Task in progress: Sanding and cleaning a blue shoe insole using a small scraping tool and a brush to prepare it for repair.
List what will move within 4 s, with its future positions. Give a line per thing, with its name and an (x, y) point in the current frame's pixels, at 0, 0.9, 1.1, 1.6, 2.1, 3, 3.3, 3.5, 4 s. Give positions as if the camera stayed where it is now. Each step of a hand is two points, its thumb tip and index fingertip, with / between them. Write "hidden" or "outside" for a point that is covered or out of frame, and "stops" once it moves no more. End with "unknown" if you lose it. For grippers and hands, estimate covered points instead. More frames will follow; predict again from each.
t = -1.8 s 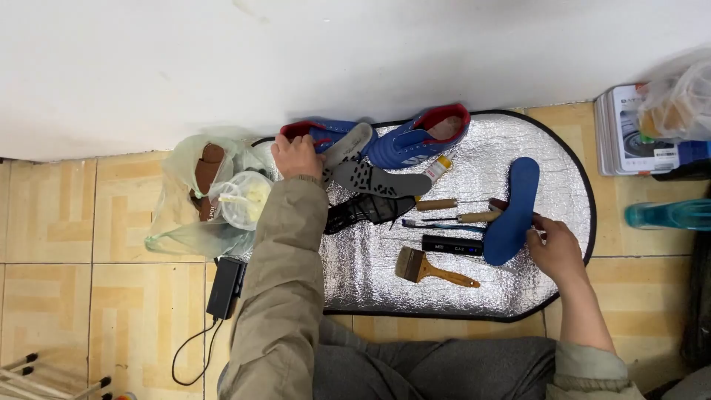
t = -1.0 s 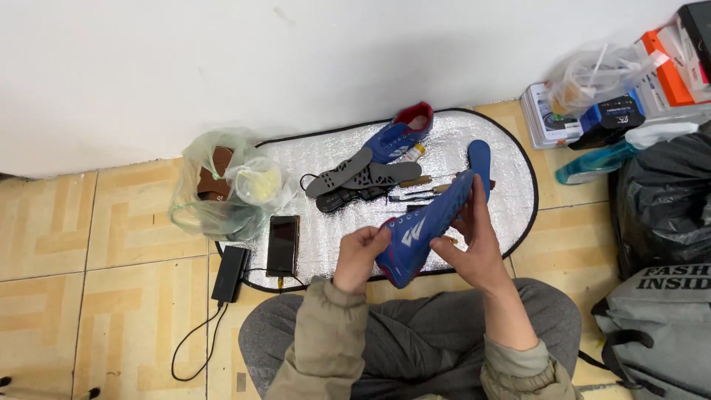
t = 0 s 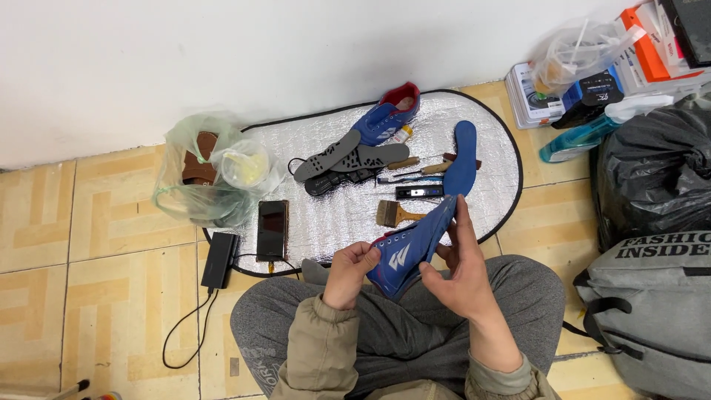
blue sneaker with red lining: (409, 247) (413, 244) (409, 245) (409, 249) (414, 251) (409, 259) (408, 264) (402, 250) (393, 248)
blue insole: (428, 253) (434, 259) (427, 259) (423, 265) (427, 251) (426, 274) (429, 284) (422, 268) (411, 230)
left hand: (378, 245)/(380, 255) (379, 245)/(378, 254) (374, 243)/(375, 254) (391, 253)/(369, 235) (417, 285)/(419, 217) (406, 273)/(413, 222) (404, 277)/(413, 228) (401, 258)/(404, 213) (421, 247)/(366, 211)
right hand: (422, 268)/(460, 202) (444, 258)/(467, 198) (439, 252)/(462, 202) (436, 248)/(457, 204) (426, 266)/(430, 216) (441, 266)/(424, 223) (445, 269)/(420, 228) (437, 254)/(417, 213) (423, 262)/(413, 233)

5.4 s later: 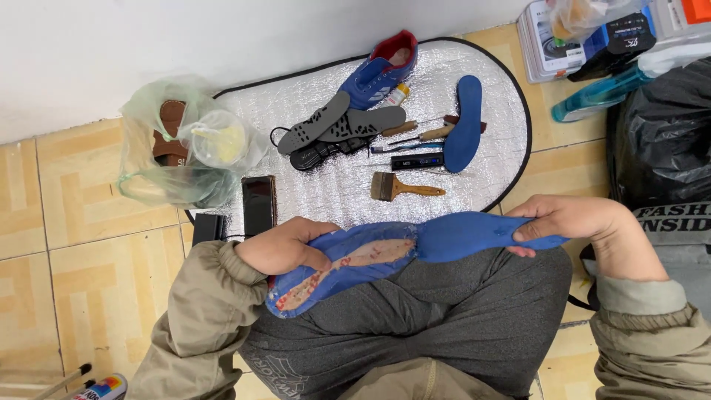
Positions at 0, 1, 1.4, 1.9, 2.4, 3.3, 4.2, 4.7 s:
blue sneaker with red lining: (342, 263) (339, 286) (337, 301) (333, 314) (324, 136) (302, 90) stops
blue insole: (483, 234) (497, 247) (504, 259) (498, 263) (479, 193) (403, 224) (382, 250) (361, 232)
left hand: (325, 267)/(341, 252) (317, 289)/(335, 275) (312, 309)/(329, 295) (304, 318)/(326, 304) (299, 160)/(303, 132) (385, 171)/(383, 181) (346, 208)/(350, 204) (331, 208)/(386, 217)
right hand: (519, 241)/(517, 252) (539, 251)/(548, 264) (551, 264)/(559, 276) (551, 263)/(562, 276) (513, 214)/(504, 223) (417, 259)/(409, 257) (400, 287)/(390, 282) (372, 278)/(357, 280)

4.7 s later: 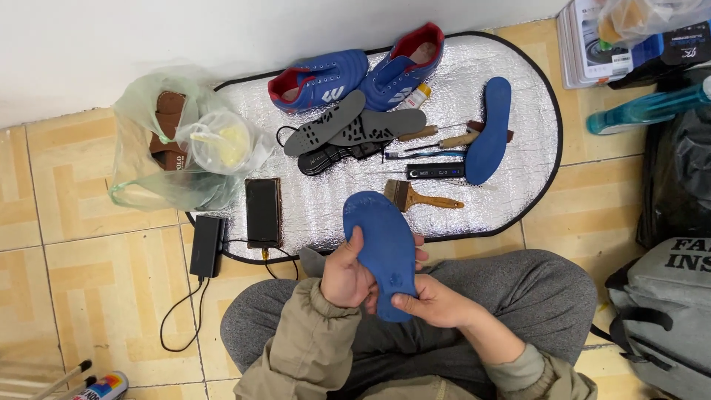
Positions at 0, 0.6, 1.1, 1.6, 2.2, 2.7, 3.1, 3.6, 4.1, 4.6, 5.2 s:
blue insole: (383, 251) (343, 229) (351, 230) (358, 213) (348, 206) (356, 207) stops
black-handled tool with thin metal tip: (434, 171) (434, 171) (416, 180) (414, 200) (388, 223) (385, 234) stops
left hand: (354, 227)/(411, 236) (298, 191)/(368, 197) (296, 194)/(371, 189) (311, 199)/(366, 168) (308, 196)/(351, 167) (319, 206)/(350, 167) (319, 209)/(347, 168) (322, 210)/(351, 170) (328, 216)/(354, 172) stops
right hand: (394, 301)/(376, 301) (443, 192)/(443, 159) (416, 192)/(426, 173) (419, 206)/(409, 192) (393, 244)/(384, 212) (388, 254)/(394, 223) (388, 250)/(396, 219) (386, 250)/(393, 220) stops

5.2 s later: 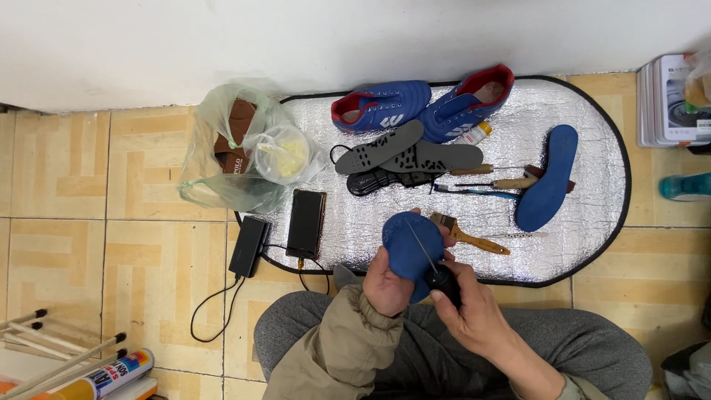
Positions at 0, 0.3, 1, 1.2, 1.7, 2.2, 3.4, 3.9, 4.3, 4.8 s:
black-handled tool with thin metal tip: (441, 281) (437, 285) (432, 288) (430, 289) (428, 291) (431, 290) (429, 292) (433, 289) stops
right hand: (439, 295)/(444, 266) (435, 299)/(438, 270) (429, 302)/(435, 273) (427, 305)/(433, 274) (424, 306)/(430, 277) (427, 304)/(433, 274) (427, 308)/(429, 278) (429, 301)/(434, 273) stops

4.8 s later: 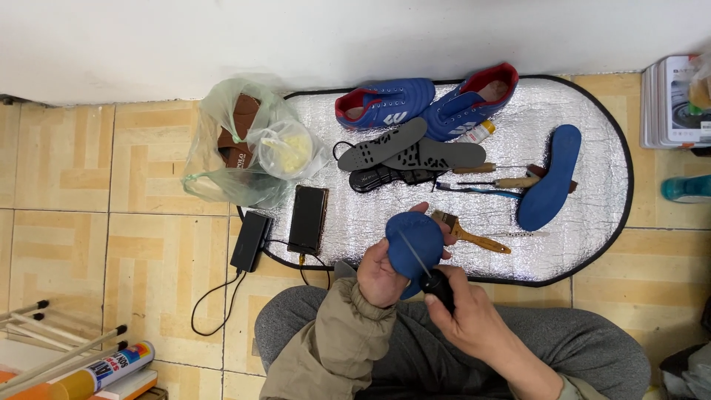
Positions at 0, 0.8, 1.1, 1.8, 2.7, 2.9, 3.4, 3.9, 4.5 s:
left hand: (387, 240)/(423, 202) (390, 241)/(424, 202) (390, 240)/(426, 203) (389, 242)/(419, 199) (382, 243)/(416, 200) (380, 243)/(416, 201) (377, 242)/(418, 199) (372, 244)/(414, 200) (380, 253)/(415, 205)

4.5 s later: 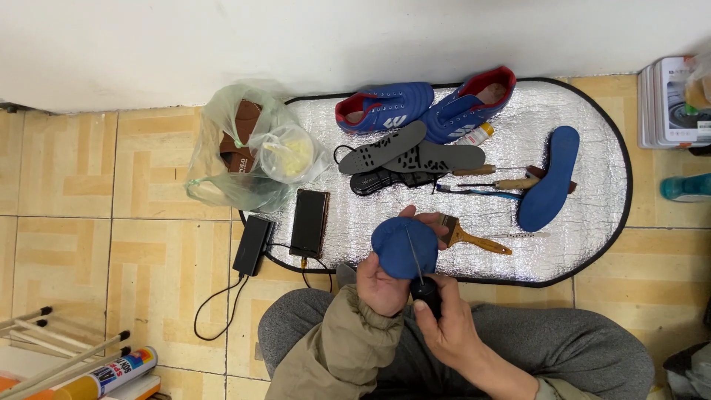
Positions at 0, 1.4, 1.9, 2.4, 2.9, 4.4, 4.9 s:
blue insole: (405, 248) (408, 251) (402, 246) (395, 245) (392, 245) (394, 268) (392, 266)
black-handled tool with thin metal tip: (424, 292) (422, 295) (427, 296) (429, 294) (426, 296) (452, 277) (484, 260)
left hand: (378, 256)/(413, 207) (381, 256)/(421, 213) (378, 246)/(428, 219) (377, 252)/(424, 229) (373, 252)/(419, 231) (393, 252)/(396, 219) (390, 252)/(394, 225)
right hand: (421, 305)/(425, 277) (417, 308)/(421, 282) (422, 306)/(428, 280) (427, 307)/(432, 280) (423, 308)/(427, 281) (450, 288)/(452, 256) (487, 279)/(482, 234)

